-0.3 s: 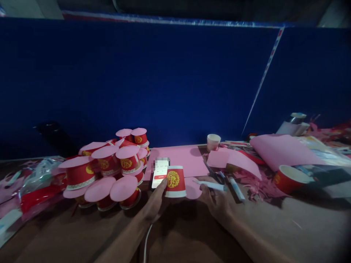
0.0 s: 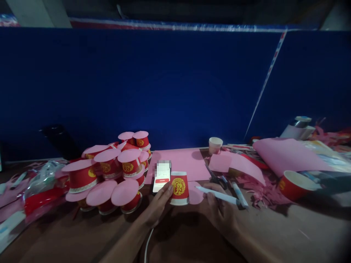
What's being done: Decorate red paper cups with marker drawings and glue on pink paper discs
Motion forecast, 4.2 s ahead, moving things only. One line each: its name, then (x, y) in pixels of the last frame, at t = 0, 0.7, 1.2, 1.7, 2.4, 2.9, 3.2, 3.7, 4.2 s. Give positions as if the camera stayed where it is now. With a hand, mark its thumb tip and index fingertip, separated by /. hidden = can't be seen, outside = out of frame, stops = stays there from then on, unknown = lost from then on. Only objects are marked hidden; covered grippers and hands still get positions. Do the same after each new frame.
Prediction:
red paper cup with gold emblem: (179, 188) (187, 202) (189, 202) (196, 208) (190, 196) (199, 170) stops
white marker pen: (217, 194) (211, 192) (199, 182) (206, 187) (206, 189) stops
white charging cable: (148, 243) (148, 243) (148, 243) (148, 243) (148, 243) (148, 243) (159, 199) stops
left hand: (174, 186)/(177, 181) (182, 198)/(185, 183) (178, 197)/(186, 184) (191, 203)/(192, 188) (185, 203)/(183, 188) (158, 208)/(157, 209) (158, 207)/(155, 215) (159, 205)/(158, 213) (158, 204)/(157, 211)
right hand: (209, 194)/(205, 188) (207, 190)/(200, 180) (200, 198)/(197, 176) (207, 190)/(200, 176) (193, 201)/(194, 171) (196, 176)/(204, 154) (186, 170)/(187, 153) (173, 164)/(169, 156) (173, 164)/(168, 157)

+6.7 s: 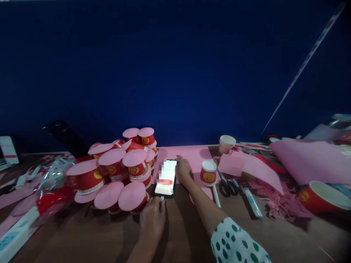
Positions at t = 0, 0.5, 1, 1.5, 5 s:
white charging cable: (162, 199) (166, 199) (165, 199) (166, 200) outside
left hand: (161, 201)/(162, 205) (164, 201)/(166, 207) (164, 201)/(165, 208) (168, 200)/(166, 204) (196, 202)/(195, 200)

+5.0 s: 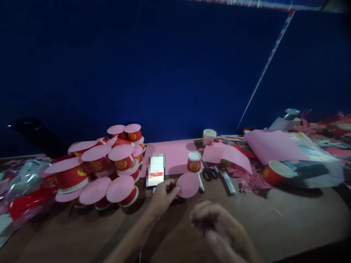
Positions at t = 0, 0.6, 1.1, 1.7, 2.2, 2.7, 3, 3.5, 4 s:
red paper cup with gold emblem: (194, 162) (194, 162) (194, 162) (195, 162) (182, 189) (175, 182) (171, 178) (170, 167) (165, 168)
white marker pen: (201, 183) (201, 183) (201, 183) (201, 183) (201, 183) (201, 183) (198, 175) (197, 166) (201, 177)
pink paper disc with a slit: (188, 185) (185, 186) (189, 210) stops
left hand: (181, 186)/(180, 185) (179, 189)/(178, 184) (177, 189)/(175, 184) (176, 190)/(177, 186) (184, 208)/(177, 178) (165, 188)/(172, 176) (156, 181)/(170, 175) (160, 173)/(167, 168) (162, 177)/(163, 167)

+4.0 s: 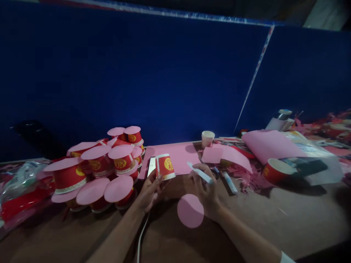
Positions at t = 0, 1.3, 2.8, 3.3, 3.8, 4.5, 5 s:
white marker pen: (200, 173) (192, 186) (194, 176) (186, 188) (186, 185) (185, 192) (186, 191)
left hand: (162, 175)/(163, 166) (163, 176)/(164, 167) (162, 166)/(167, 162) (164, 171)/(166, 165) (161, 171)/(168, 166) (156, 168)/(162, 166) unknown
right hand: (193, 176)/(192, 171) (188, 187)/(183, 181) (186, 170)/(184, 160) (181, 182)/(176, 173) (182, 181)/(179, 171) (178, 188)/(175, 186) (179, 186)/(176, 186)

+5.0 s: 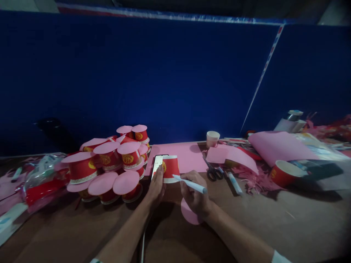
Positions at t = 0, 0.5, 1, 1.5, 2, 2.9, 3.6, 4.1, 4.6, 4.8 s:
white marker pen: (190, 184) (190, 184) (192, 181) (197, 177) stops
right hand: (183, 181)/(180, 181) (183, 181)/(180, 182) (185, 179)/(182, 181) (190, 174)/(187, 178) stops

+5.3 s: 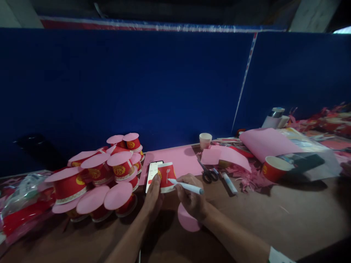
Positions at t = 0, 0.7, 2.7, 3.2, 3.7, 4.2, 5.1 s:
left hand: (160, 175)/(163, 171) (164, 182)/(160, 174) (161, 178)/(162, 172) (163, 179)/(161, 174) (163, 177)/(164, 172) (168, 177)/(171, 171) (168, 177)/(170, 171)
right hand: (179, 185)/(176, 187) (182, 182)/(179, 182) (181, 184)/(179, 183) (180, 184)/(176, 184) (181, 183)/(178, 183) stops

